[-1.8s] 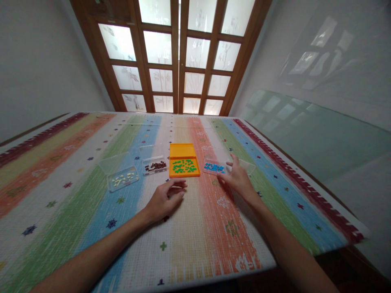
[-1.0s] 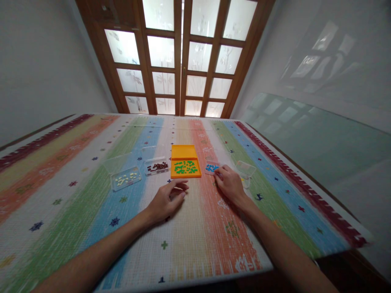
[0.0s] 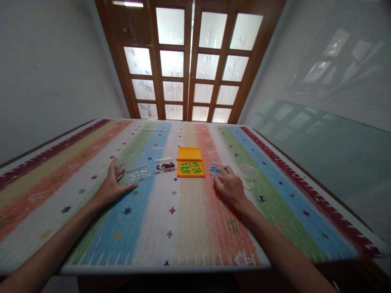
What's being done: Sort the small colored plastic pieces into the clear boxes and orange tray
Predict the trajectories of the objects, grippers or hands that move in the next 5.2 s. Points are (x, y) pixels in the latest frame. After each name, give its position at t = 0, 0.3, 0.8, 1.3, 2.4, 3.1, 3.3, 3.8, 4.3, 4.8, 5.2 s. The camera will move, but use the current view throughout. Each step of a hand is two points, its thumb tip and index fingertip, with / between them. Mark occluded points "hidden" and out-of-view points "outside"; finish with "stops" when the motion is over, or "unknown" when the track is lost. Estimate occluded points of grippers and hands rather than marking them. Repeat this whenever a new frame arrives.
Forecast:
clear box with white pieces: (137, 174) (137, 173) (157, 165) (203, 177) (198, 180) (200, 184) (201, 186) (196, 189) (194, 189) (192, 189) (193, 193)
clear box with brown pieces: (166, 166) (166, 166) (166, 166) (166, 166) (166, 166) (166, 166) (166, 166) (166, 166) (165, 166) (173, 160) (191, 175)
left hand: (137, 183)/(117, 158) (137, 180)/(125, 159) (154, 177)/(145, 153) (199, 190)/(195, 166) (194, 191)/(190, 180) (197, 196)/(193, 184) (197, 198)/(194, 183) (169, 169)/(152, 145) (165, 172)/(155, 151) (171, 168)/(160, 146) (186, 186)/(180, 158)
right hand: (218, 177)/(215, 173) (217, 176)/(214, 172) (206, 180)/(204, 171) (204, 195)/(211, 161) (206, 184)/(201, 173) (203, 191)/(202, 178) (201, 200)/(201, 179) (198, 201)/(196, 182) (197, 200)/(194, 182) (195, 202)/(192, 183) (198, 194)/(213, 158)

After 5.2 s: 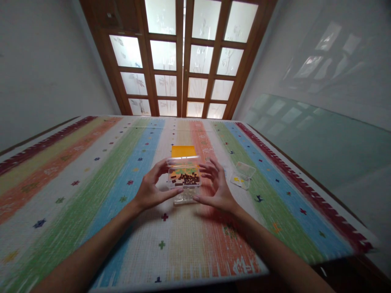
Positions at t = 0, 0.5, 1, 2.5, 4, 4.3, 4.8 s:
clear box with brown pieces: (185, 178) (190, 185) (188, 184) (186, 190) hidden hidden (187, 198)
clear box with blue pieces: (216, 170) (216, 170) (216, 170) (216, 170) (195, 190) (194, 186) (190, 183)
left hand: (180, 190)/(172, 159) (184, 194)/(180, 175) (184, 193)/(178, 182) (183, 203)/(186, 179) (188, 204)/(182, 166) (187, 201)/(180, 165) (183, 194)/(179, 175)
right hand: (193, 199)/(209, 158) (194, 198)/(196, 177) (195, 194)/(191, 183) (215, 172)/(216, 157) (212, 163)/(204, 160) (206, 178)/(204, 162) (198, 193)/(194, 179)

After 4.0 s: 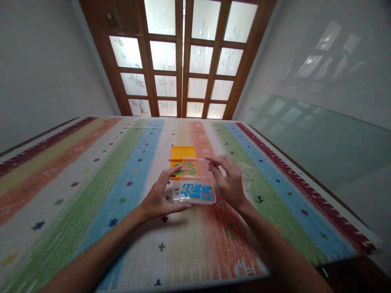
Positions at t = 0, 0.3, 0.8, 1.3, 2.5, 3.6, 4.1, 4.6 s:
clear box with blue pieces: (195, 191) (194, 187) (190, 184) (188, 183) (188, 188) (185, 194) stops
small clear box with yellow pieces: (246, 178) (246, 178) (246, 178) (246, 178) (246, 178) (243, 179) (235, 177) (204, 176)
left hand: (188, 206)/(182, 167) (187, 202)/(180, 166) (183, 195)/(179, 176) (183, 196)/(179, 180) (180, 201)/(182, 177) (180, 201)/(181, 178) (180, 200)/(180, 178) (183, 200)/(177, 166)
right hand: (212, 164)/(204, 160) (206, 179)/(204, 163) (198, 195)/(194, 180) (199, 194)/(193, 182) (199, 198)/(190, 180) (250, 175)/(255, 169) (240, 165)/(241, 167) (213, 158)/(212, 159)

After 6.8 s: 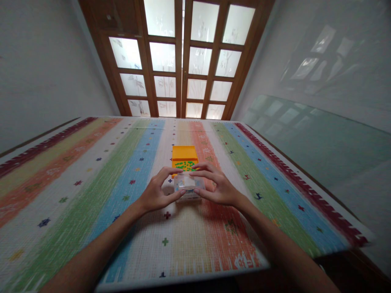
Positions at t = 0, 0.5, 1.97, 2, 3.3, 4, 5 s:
orange hinged tray with green pieces: (185, 165) (185, 165) (186, 165) (186, 164) (189, 149) (185, 146) (183, 159)
left hand: (182, 190)/(182, 173) (182, 191)/(182, 176) (179, 176)/(174, 154) (179, 175)/(173, 153) (181, 161)/(169, 141) (175, 155)/(167, 141) (179, 172)/(176, 157)
right hand: (196, 190)/(190, 176) (196, 191)/(189, 177) (196, 156)/(197, 157) (196, 155)/(197, 157) (202, 138)/(197, 140) (190, 153)/(194, 141) (190, 161)/(194, 159)

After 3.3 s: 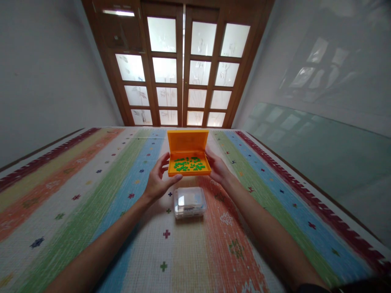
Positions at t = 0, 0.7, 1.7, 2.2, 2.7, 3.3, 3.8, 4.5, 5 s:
clear box with white pieces: (189, 216) (189, 216) (189, 216) (189, 216) (189, 216) (190, 216) (190, 213) (190, 181) (186, 181)
clear box with brown pieces: (189, 212) (189, 212) (189, 212) (189, 212) (189, 212) (190, 211) (190, 206) (190, 176) (186, 176)
clear box with blue pieces: (189, 203) (189, 203) (189, 203) (189, 203) (189, 203) (190, 203) (190, 196) (190, 169) (186, 169)
small clear box with yellow pieces: (190, 197) (190, 197) (190, 197) (190, 197) (190, 197) (191, 196) (191, 189) (190, 161) (187, 161)
orange hinged tray with green pieces: (189, 164) (184, 163) (183, 175) (180, 184) stops
left hand: (181, 175)/(170, 153) (175, 168)/(167, 153) (179, 185)/(177, 169) stops
right hand: (203, 150)/(198, 152) (190, 166)/(194, 153) (192, 172)/(195, 170) (201, 171)/(201, 174) (204, 223)/(199, 177) (194, 224)/(193, 181) (193, 218)/(192, 180) (190, 183)/(192, 159) (188, 183)/(188, 159)

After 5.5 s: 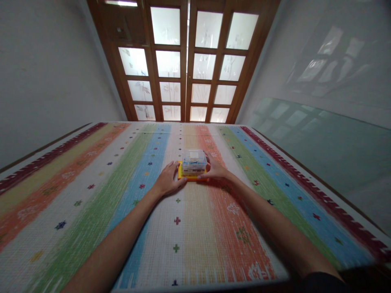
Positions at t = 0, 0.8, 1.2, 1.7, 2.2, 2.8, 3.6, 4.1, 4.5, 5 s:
clear box with white pieces: (194, 174) (201, 169) (220, 167) (241, 164) stops
clear box with brown pieces: (194, 169) (202, 165) (221, 162) (242, 159) stops
clear box with blue pieces: (194, 162) (203, 158) (222, 156) (244, 153) stops
small clear box with yellow pieces: (194, 155) (204, 151) (224, 150) (248, 149) stops
orange hinged tray with green pieces: (192, 177) (200, 172) (221, 169) (239, 166) stops
left hand: (186, 179)/(182, 164) (184, 180)/(181, 163) (183, 181)/(182, 164) (184, 182)/(183, 170) (183, 182)/(183, 168) (184, 179)/(185, 170) (184, 190)/(187, 177) stops
right hand: (198, 179)/(198, 151) (205, 178)/(206, 156) unknown

